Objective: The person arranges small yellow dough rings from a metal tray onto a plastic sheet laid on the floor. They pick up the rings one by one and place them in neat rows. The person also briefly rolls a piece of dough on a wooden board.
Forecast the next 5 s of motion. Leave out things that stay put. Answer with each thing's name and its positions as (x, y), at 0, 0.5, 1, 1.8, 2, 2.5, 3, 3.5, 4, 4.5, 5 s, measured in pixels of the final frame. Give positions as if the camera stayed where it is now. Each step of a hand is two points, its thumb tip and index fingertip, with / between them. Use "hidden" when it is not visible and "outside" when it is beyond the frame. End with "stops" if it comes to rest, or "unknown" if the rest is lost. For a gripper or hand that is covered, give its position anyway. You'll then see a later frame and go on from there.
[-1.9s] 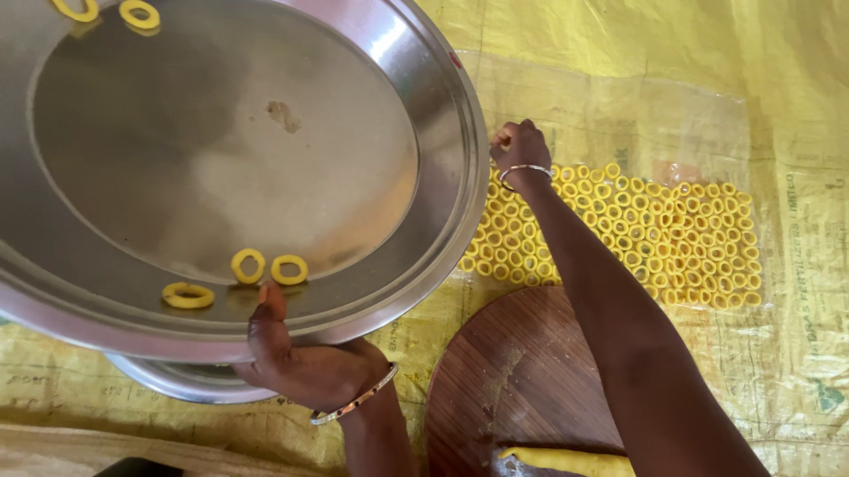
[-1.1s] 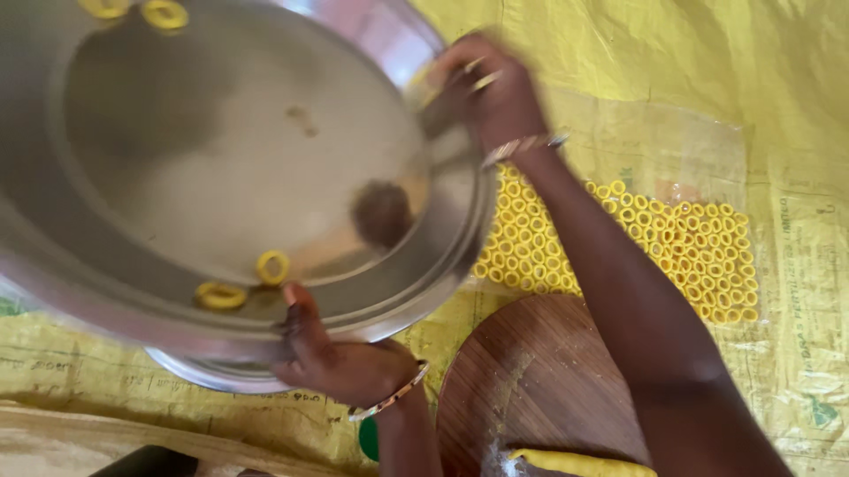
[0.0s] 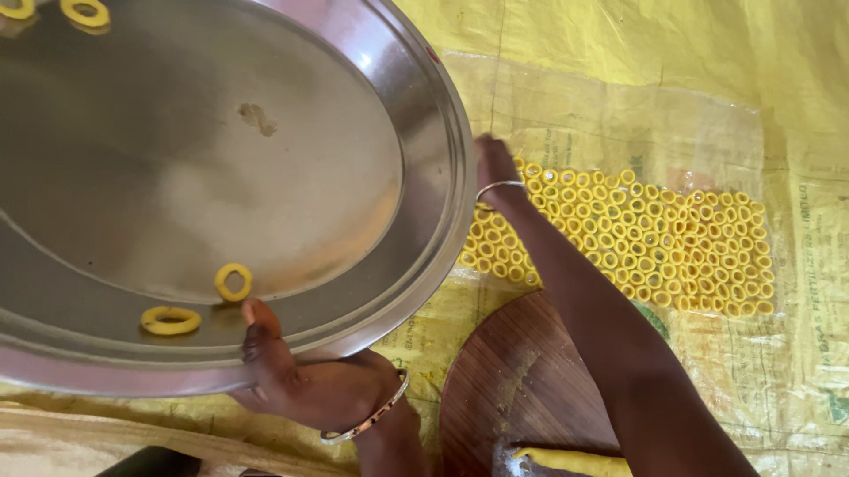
large round steel tray: (192, 148) (235, 117) (178, 158) (214, 165) (221, 158) (298, 144) (150, 157) (204, 152) (207, 157) (210, 152) (340, 122)
yellow dough ring: (233, 281) (249, 266) (527, 93) hidden hidden hidden hidden hidden hidden hidden hidden
yellow dough ring: (170, 319) (170, 319) (170, 319) (170, 319) (170, 319) (195, 295) (487, 140) hidden hidden hidden hidden
left hand: (258, 316)/(240, 300) (267, 309)/(268, 285) (232, 315)/(227, 299) (241, 309)/(213, 295) (262, 301)/(252, 296) (280, 290)/(286, 259) (234, 319)/(204, 295) (222, 313)/(204, 279) (220, 319)/(219, 280) (223, 311)/(212, 285) (280, 281)/(283, 254)
right hand: (468, 148)/(468, 135) (275, 254)/(225, 237) (503, 84)/(520, 73) (478, 154)/(475, 143) (486, 75)/(478, 59) (239, 273)/(220, 259) (497, 127)/(498, 125) (483, 149)/(483, 148) (485, 150)/(485, 144) (486, 154)/(491, 145) outside

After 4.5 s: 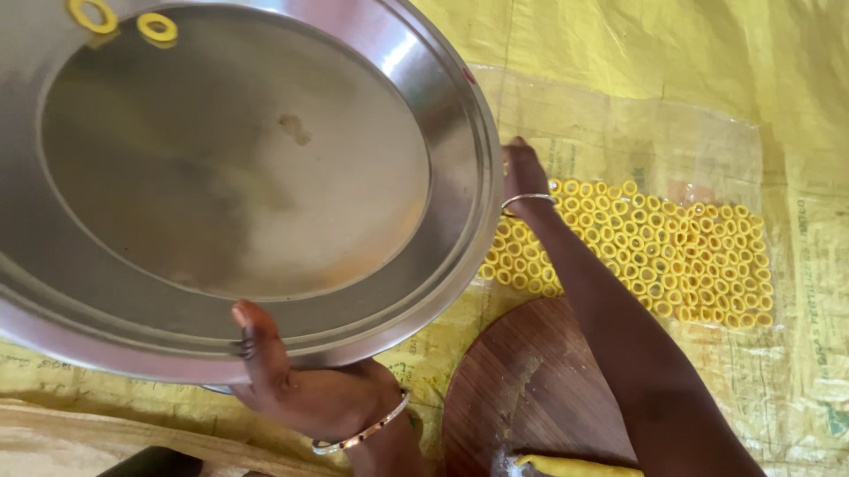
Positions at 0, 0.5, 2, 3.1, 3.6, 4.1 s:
large round steel tray: (232, 154) (357, 128) (181, 151) (247, 133) (128, 192) (168, 182)
left hand: (241, 308)/(227, 284) (295, 281)/(296, 255) (207, 338)/(211, 347) (277, 334)/(268, 323) (137, 395)/(130, 387) (171, 362)/(160, 350)
right hand: (490, 163)/(496, 155) (379, 2)/outside (503, 137)/(503, 131) outside (455, 160)/(453, 156) (460, 158)/(455, 154)

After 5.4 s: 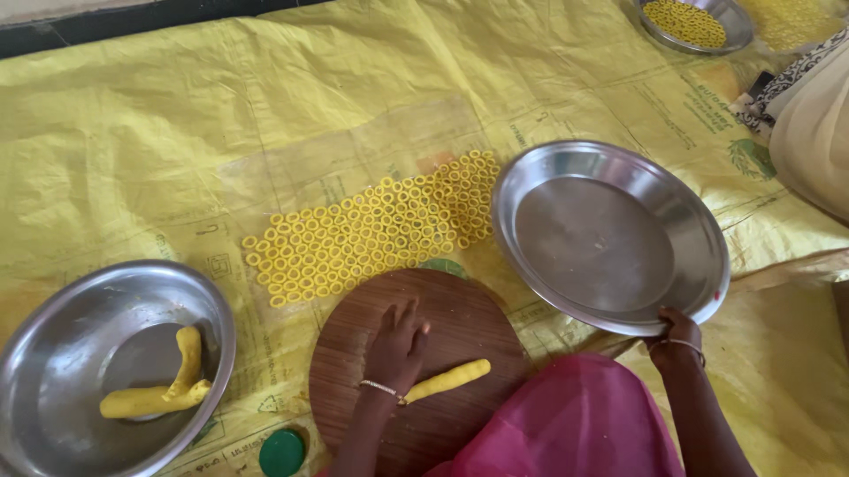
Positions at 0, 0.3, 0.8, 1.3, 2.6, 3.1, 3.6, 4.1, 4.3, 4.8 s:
large round steel tray: (605, 240) (616, 264) (596, 255) (625, 256) stops
tapered roll of yellow dough: (446, 380) (446, 380) (446, 380) (446, 380) (417, 333) stops
left hand: (426, 326)/(412, 297) (433, 355)/(426, 324) (428, 402)/(416, 410) (415, 422)/(411, 422) (429, 408)/(429, 401) (445, 428)/(443, 388) (459, 388)/(453, 360) (478, 387)/(472, 365) (444, 393)/(438, 370) outside
right hand: (662, 303)/(658, 301) (655, 328)/(654, 326) (679, 326)/(706, 333) (438, 343)/(436, 315) (400, 377)/(395, 314) (401, 373)/(390, 309) (399, 376)/(388, 311) (398, 372)/(393, 313) (401, 376)/(396, 314) (405, 375)/(396, 314)

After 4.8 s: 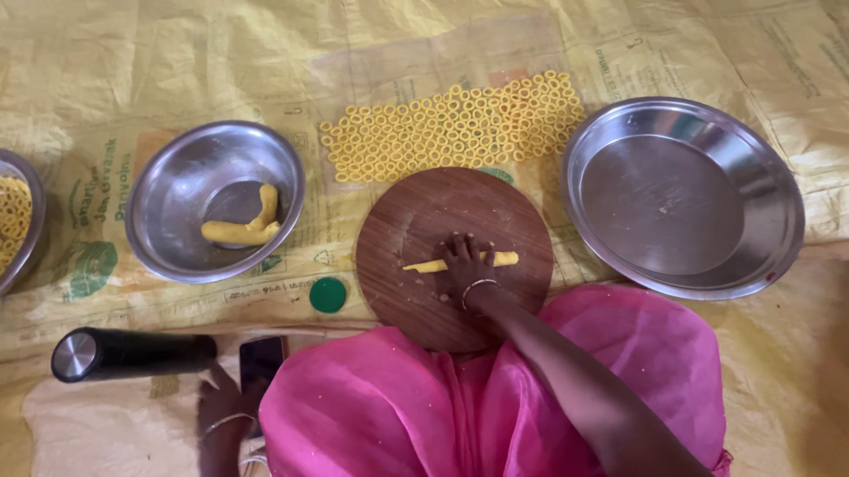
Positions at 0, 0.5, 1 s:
left hand: (262, 381)/(203, 359) (273, 388)/(233, 373) (269, 376)/(236, 363)

